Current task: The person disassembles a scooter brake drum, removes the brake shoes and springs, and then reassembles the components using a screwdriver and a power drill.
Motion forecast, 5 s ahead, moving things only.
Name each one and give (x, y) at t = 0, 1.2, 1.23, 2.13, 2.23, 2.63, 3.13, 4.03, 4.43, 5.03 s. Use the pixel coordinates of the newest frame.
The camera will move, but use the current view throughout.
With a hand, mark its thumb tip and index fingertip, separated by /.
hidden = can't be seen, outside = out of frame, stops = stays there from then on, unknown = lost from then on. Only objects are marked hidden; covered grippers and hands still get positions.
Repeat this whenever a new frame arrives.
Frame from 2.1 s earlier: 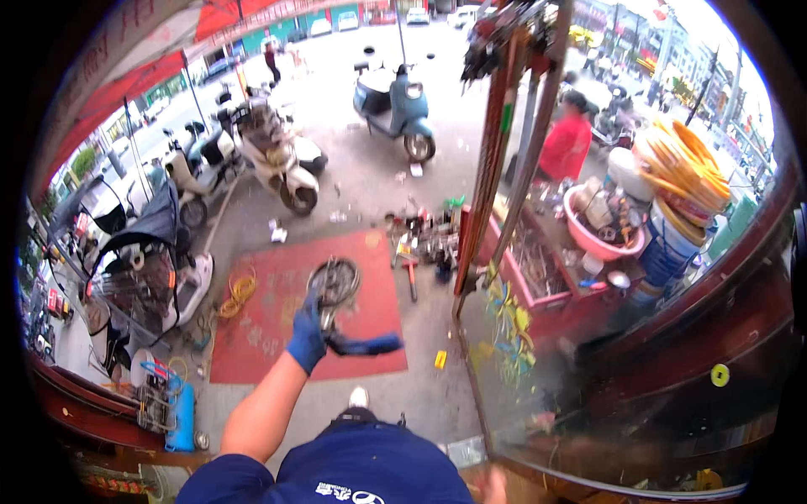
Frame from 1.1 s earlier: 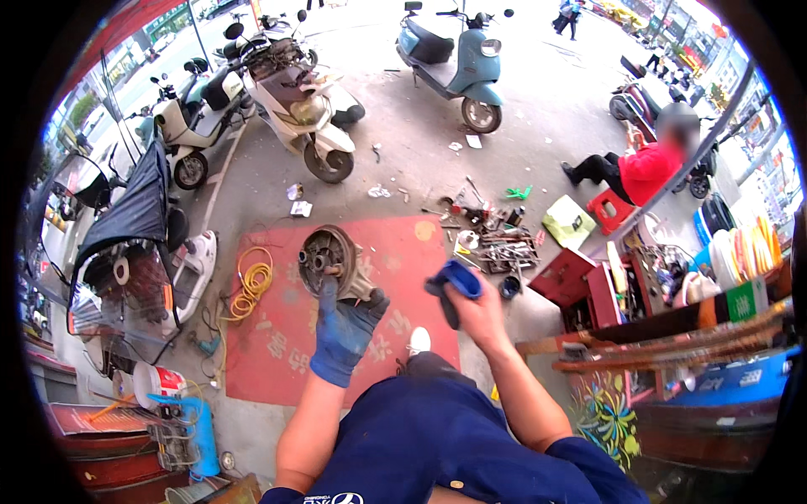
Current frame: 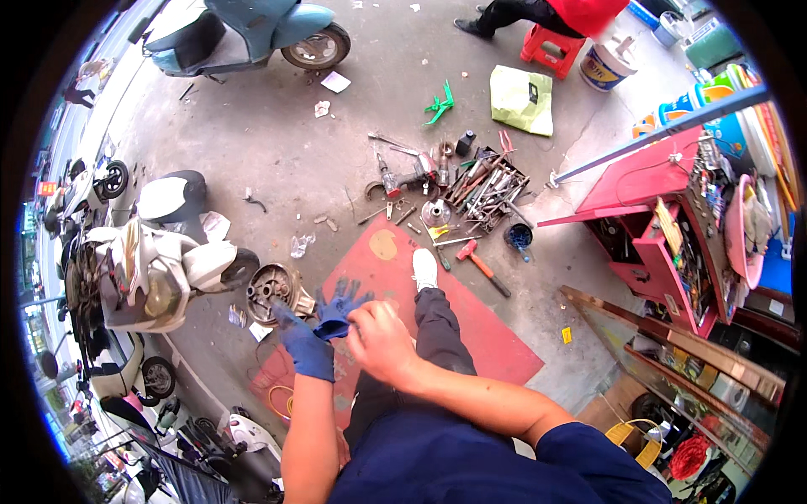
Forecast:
round metal brake backing plate: (272, 294) (317, 189) (324, 188) (317, 180) (333, 180) (339, 192) (341, 196) (353, 196) (352, 196) (339, 189)
short metal brake cam shaft: hidden hidden hidden (420, 235) (412, 227) (363, 183) (360, 188) (357, 185) stops
left hand: (277, 301)/(310, 288) (339, 200)/(318, 193) (343, 202)/(321, 193) (317, 199)/(320, 193) (331, 197)/(335, 192) (335, 204)/(337, 199) (340, 206)/(340, 200) (352, 207)/(342, 196) (351, 208)/(340, 195) (340, 201)/(334, 192)
right hand: (345, 339)/(348, 334) (336, 178)/(337, 165) (339, 176)/(340, 164) (424, 238)/(428, 236) (437, 241)/(438, 240) (365, 192)/(369, 190) (369, 195)/(371, 191) (361, 195)/(366, 189) stops

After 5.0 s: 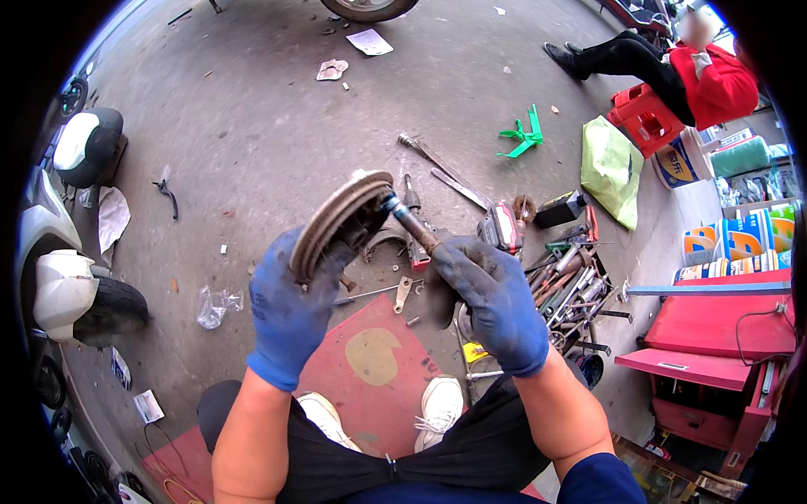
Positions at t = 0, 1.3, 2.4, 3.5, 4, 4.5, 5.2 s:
round metal brake backing plate: (343, 224) (347, 282) stops
short metal brake cam shaft: (414, 226) hidden (357, 250) (371, 220) (362, 214) stops
teal-handled greasy screwdriver: hidden (616, 386) (602, 392) (439, 268) (422, 267) (428, 270) (406, 271)
left hand: (334, 262)/(324, 228) (313, 259)/(344, 241) (351, 274)/(356, 274) (342, 263)/(372, 272) (345, 262)/(355, 265) (336, 272)/(336, 237) (342, 272)/(339, 241)
right hand: (445, 261)/(435, 273) (339, 270)/(335, 266) (606, 396)/(608, 400) (484, 299)/(485, 270) (475, 302)/(473, 270) (478, 282)/(456, 301) (456, 301)/(451, 277)

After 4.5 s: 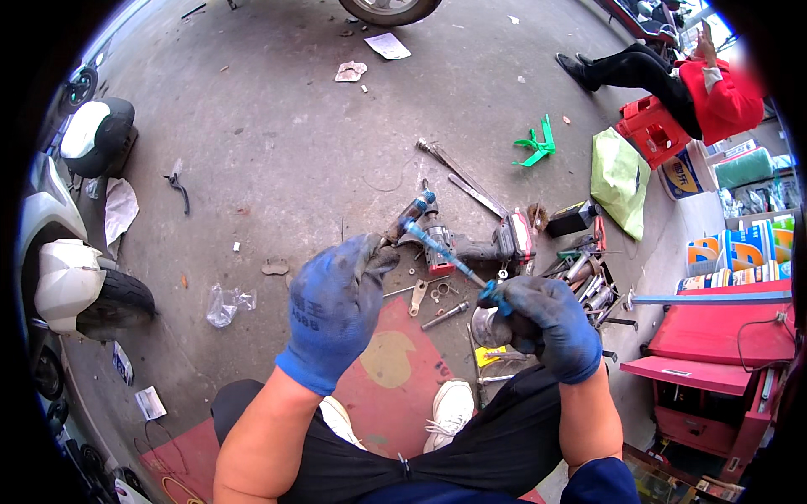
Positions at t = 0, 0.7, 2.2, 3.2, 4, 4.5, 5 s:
short metal brake cam shaft: (409, 217) (405, 212) (392, 211) (409, 206) (408, 208) (396, 200) (394, 206)
teal-handled greasy screwdriver: (469, 273) (449, 273) (452, 245) (468, 239) (438, 251) (445, 255) (491, 239)
left hand: (371, 273)/(375, 238) (378, 273)/(377, 242) (354, 234)/(378, 256) (384, 243)/(393, 238) (375, 235)/(367, 227) (357, 228)/(350, 221) (355, 231)/(360, 218)
right hand: (511, 287)/(487, 305) (490, 304)/(484, 281) (483, 283)/(492, 256) (491, 275)/(500, 247) (468, 293)/(477, 265) (488, 292)/(481, 272) (511, 283)/(512, 266)

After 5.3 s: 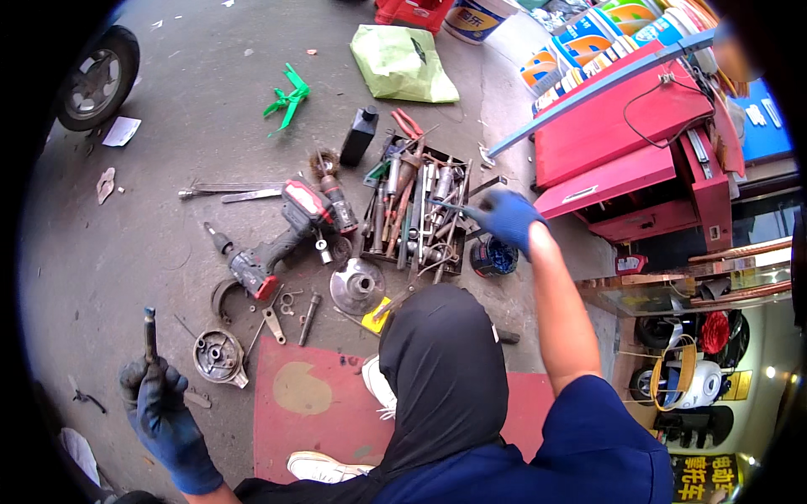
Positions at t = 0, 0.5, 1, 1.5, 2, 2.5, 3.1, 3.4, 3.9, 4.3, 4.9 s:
short metal brake cam shaft: (150, 338) (149, 342) (172, 328) (128, 337) (121, 335) (129, 330) (122, 321) (130, 321) (124, 321) (115, 319) (146, 334)
teal-handled greasy screwdriver: (462, 209) (526, 269) (511, 212) (189, 318) (186, 329) (194, 303) (185, 324) (184, 297) (186, 311) (177, 328) (201, 178)
left hand: (149, 372)/(144, 360) (149, 381)/(142, 359) (166, 362)/(162, 352) (142, 376)/(132, 380) (137, 376)/(128, 381) (147, 362)/(139, 379) (129, 371)/(122, 372) (134, 369)/(130, 367) (125, 366)/(126, 362) (119, 365)/(122, 371) (148, 364)/(149, 360)
right hand: (470, 216)/(486, 211) (527, 269)/(532, 276) (538, 229)/(530, 225) (231, 335)/(223, 315) (225, 328)/(211, 312) (238, 314)/(224, 294) (226, 323)/(207, 308) (227, 314)/(211, 300) (223, 323)/(206, 302) (216, 329)/(201, 309) (226, 214)/(234, 201)

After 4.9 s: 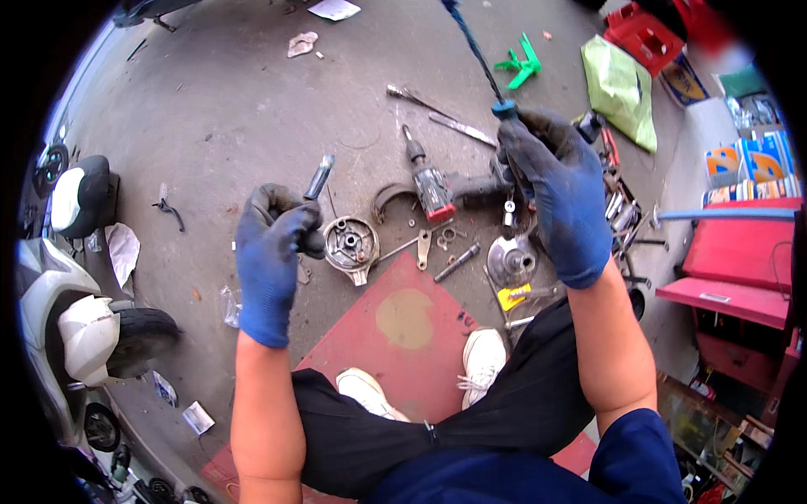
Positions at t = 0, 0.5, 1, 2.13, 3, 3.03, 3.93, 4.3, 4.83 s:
round metal brake backing plate: (351, 244) (351, 244) (350, 245) (328, 222) (278, 195) (280, 195) (302, 195) (282, 189) (269, 182)
short metal brake cam shaft: (319, 180) (331, 224) hidden hidden (301, 167) (305, 169) (336, 180) (310, 172) (287, 166)
teal-handled greasy screwdriver: (492, 82) (473, 85) (480, 84) (468, 83) (377, 218) (374, 217) (352, 213) stops
left hand: (302, 209)/(302, 206) (321, 232)/(317, 231) (324, 229)/(319, 230) (313, 234)/(307, 229) (269, 232)/(254, 220) (272, 233)/(257, 221) (299, 229)/(279, 222) (276, 225)/(260, 223) (266, 222)/(246, 215)
right hand: (510, 127)/(505, 121) (501, 134)/(490, 123) (504, 132)/(495, 120) (496, 129)/(484, 122) (429, 249)/(430, 217) (425, 249)/(426, 216) (371, 244)/(378, 234) (378, 245)/(391, 234) (391, 251)/(407, 243)

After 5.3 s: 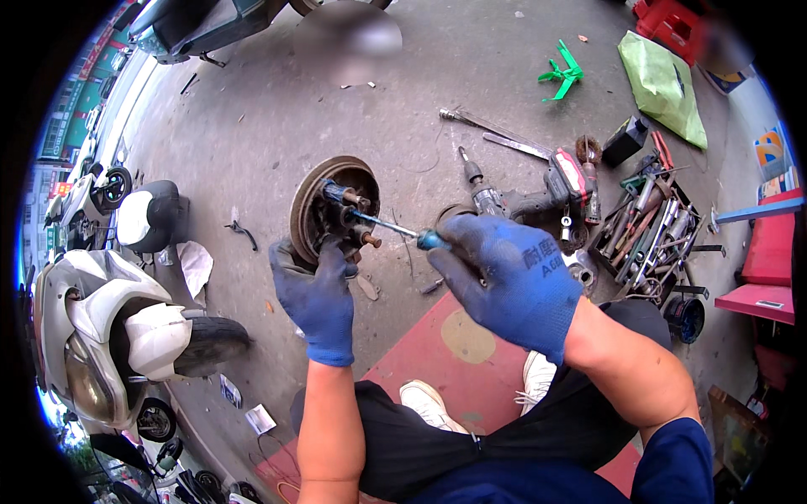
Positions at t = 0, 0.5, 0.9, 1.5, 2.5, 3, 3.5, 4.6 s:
round metal brake backing plate: (334, 210) (328, 220) (272, 253) (290, 256) (392, 256) (426, 251) (423, 236) (413, 222)
short metal brake cam shaft: (348, 197) (281, 214) (324, 200) (352, 214) (421, 222) (453, 226) (459, 224) (426, 198)
teal-handled greasy screwdriver: (409, 232) (475, 146) (415, 233) (395, 268) (746, 275) hidden hidden hidden
left hand: (333, 238)/(315, 235) (303, 250)/(299, 222) (279, 251)/(317, 230) (305, 255)/(339, 237) (355, 267)/(357, 234) (399, 266)/(388, 234) (409, 273)/(392, 234) (401, 265)/(373, 228)
right hand: (431, 268)/(449, 258) (523, 176)/(513, 171) (472, 256)/(468, 231) (458, 290)/(443, 253) (741, 294)/(741, 297) (708, 291)/(711, 289) (478, 236)/(494, 247) (450, 205)/(461, 218)

